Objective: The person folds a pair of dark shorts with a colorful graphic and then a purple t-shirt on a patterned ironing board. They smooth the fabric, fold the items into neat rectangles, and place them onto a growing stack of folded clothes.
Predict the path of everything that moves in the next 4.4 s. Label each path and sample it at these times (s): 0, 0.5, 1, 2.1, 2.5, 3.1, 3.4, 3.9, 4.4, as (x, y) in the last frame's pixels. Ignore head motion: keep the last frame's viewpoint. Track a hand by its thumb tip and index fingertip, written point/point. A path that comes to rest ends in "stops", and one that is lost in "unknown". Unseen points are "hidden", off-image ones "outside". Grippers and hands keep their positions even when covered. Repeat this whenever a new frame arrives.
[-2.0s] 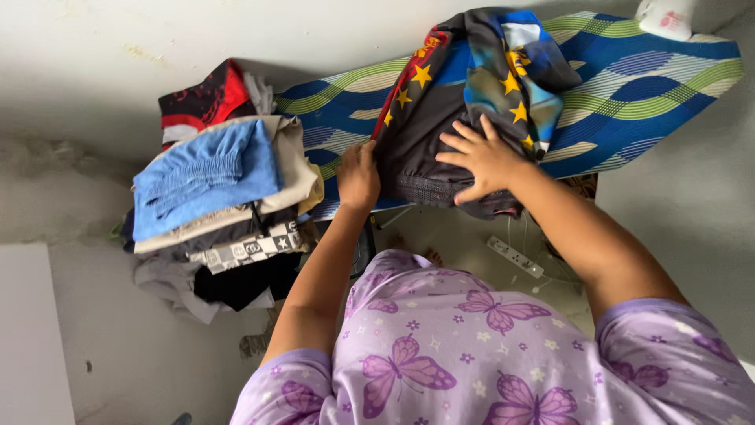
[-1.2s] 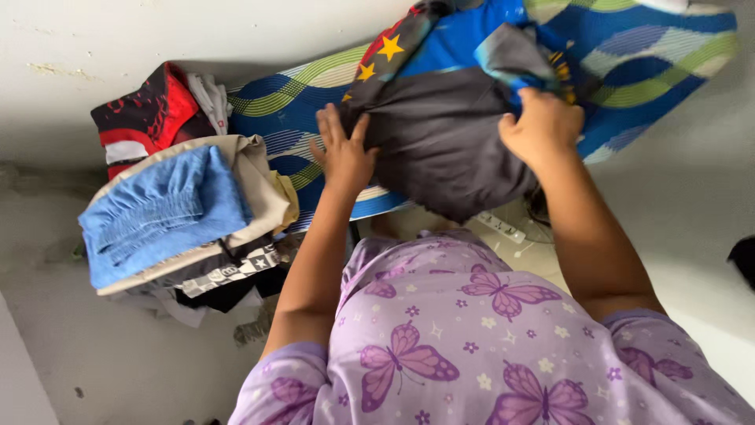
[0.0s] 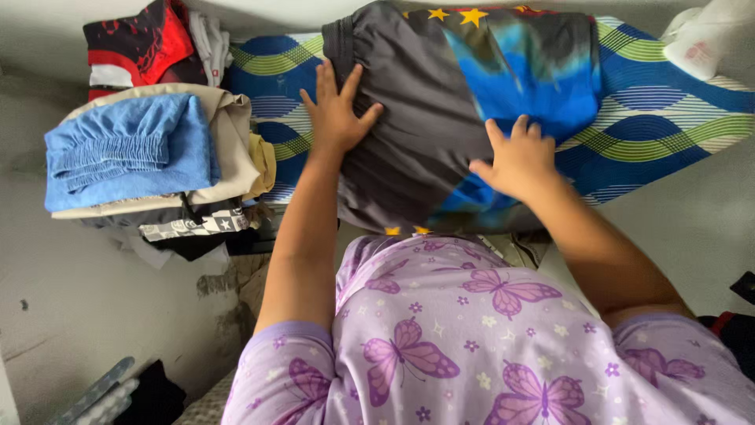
dark shorts with colorful graphic: (454, 116) (452, 120) (451, 111) (440, 118) (450, 122) (440, 118) (456, 116) (473, 122) (465, 126)
left hand: (382, 108)/(358, 64) (345, 78)/(325, 80) (368, 112)/(359, 97) (384, 112)/(357, 72) (363, 124)/(323, 109) (350, 148)/(333, 140) (359, 158)/(356, 147) (349, 86)/(338, 64) (399, 107)/(373, 71)
right hand: (477, 168)/(493, 123) (497, 83)/(524, 47) (480, 81)/(490, 43) (476, 102)/(482, 70) (561, 108)/(571, 99) (475, 85)/(482, 64) (476, 119)/(487, 82) (451, 132)/(452, 98) (460, 122)/(473, 96)

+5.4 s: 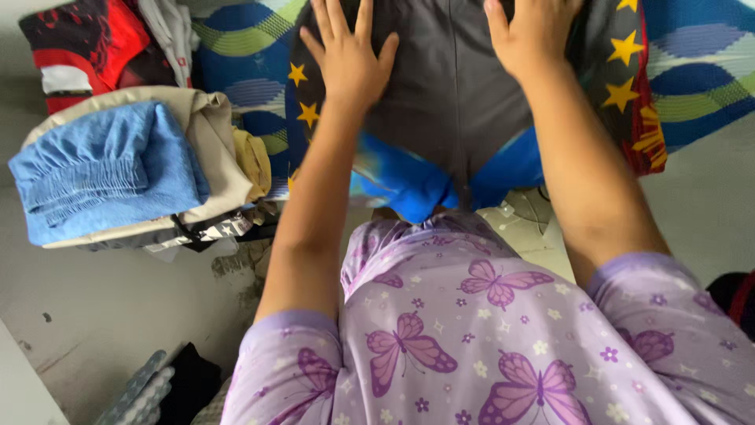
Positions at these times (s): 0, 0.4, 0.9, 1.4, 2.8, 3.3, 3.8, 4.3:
dark shorts with colorful graphic: (462, 94) (465, 96) (470, 107) (460, 114) (420, 106) (418, 106) (409, 114) (408, 111)
left hand: (399, 38)/outside (402, 64)/(375, 15) (411, 117)/(384, 73) (498, 200)/(545, 173) (424, 142)/(423, 142) (395, 167)/(391, 164) (347, 180)/(328, 158) (348, 114)/(342, 111)

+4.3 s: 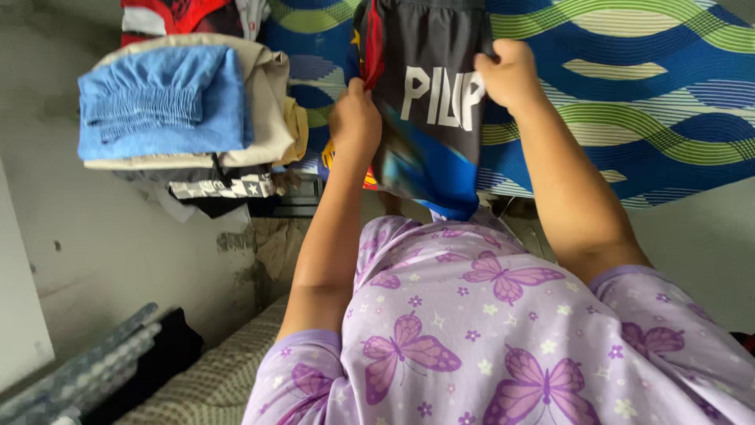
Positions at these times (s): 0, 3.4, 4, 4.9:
dark shorts with colorful graphic: (425, 100) (467, 105) (451, 117) (441, 90)
left hand: (367, 92)/(362, 90) (394, 70)/(374, 46) (383, 95)/(375, 94) (457, 190)/(452, 149)
right hand: (478, 59)/(496, 66) (542, 86)/(596, 46) (537, 87)/(550, 84) unknown

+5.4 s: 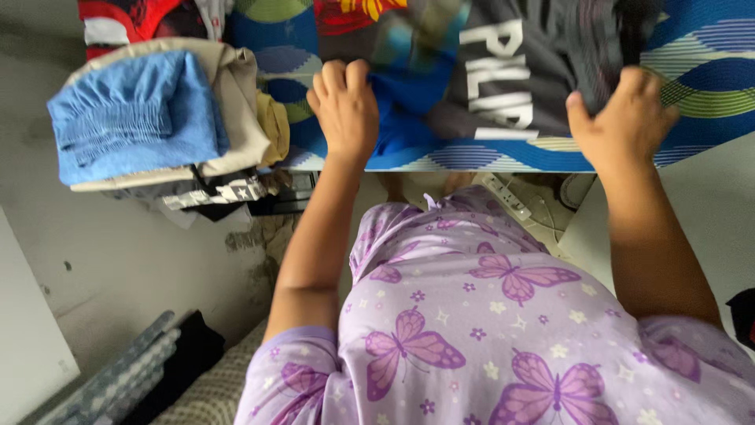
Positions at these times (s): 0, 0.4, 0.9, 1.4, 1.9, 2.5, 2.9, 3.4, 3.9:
dark shorts with colorful graphic: (478, 65) (470, 64) (515, 77) (511, 100) (512, 101) (515, 104) (522, 100) (517, 92) (521, 90)
left hand: (369, 88)/(366, 77) (399, 120)/(376, 109) (406, 97)/(390, 85) (385, 125)/(379, 135) (399, 161)/(379, 134) (392, 152)/(398, 132) (388, 115)/(386, 107) (397, 83)/(386, 79) (391, 87)/(361, 73)
right hand: (584, 102)/(627, 71) (580, 63)/(630, 14) (632, 99)/(682, 66) (570, 91)/(600, 53) (511, 130)/(519, 110) (414, 158)/(418, 143) (434, 121)/(438, 121) (438, 103)/(449, 101) (400, 143)/(411, 90)

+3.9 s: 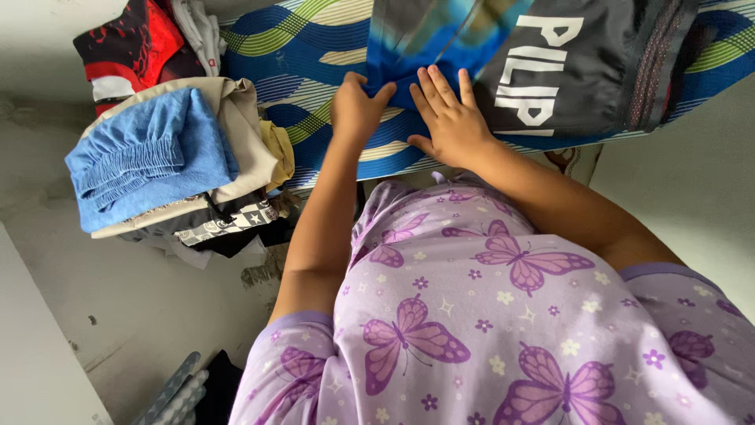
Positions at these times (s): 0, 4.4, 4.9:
dark shorts with colorful graphic: (525, 65) (566, 35) (582, 41)
left hand: (393, 88)/(362, 80) (486, 119)/(476, 90) (479, 112)/(474, 78)
right hand: (411, 140)/(414, 86) outside unknown

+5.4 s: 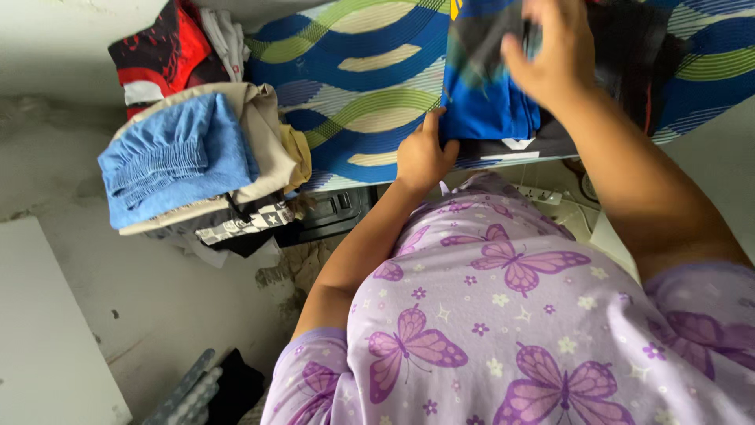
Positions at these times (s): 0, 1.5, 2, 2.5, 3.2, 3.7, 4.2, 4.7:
dark shorts with colorful graphic: (549, 80) (536, 69) (471, 60) (460, 43) (470, 82) (477, 81) stops
left hand: (449, 141)/(441, 109) (453, 108)/(430, 108) (386, 1)/outside (373, 41)/(373, 21) (461, 97)/(452, 60) (480, 94)/(455, 54) (465, 91)/(438, 48) (463, 99)/(432, 51)

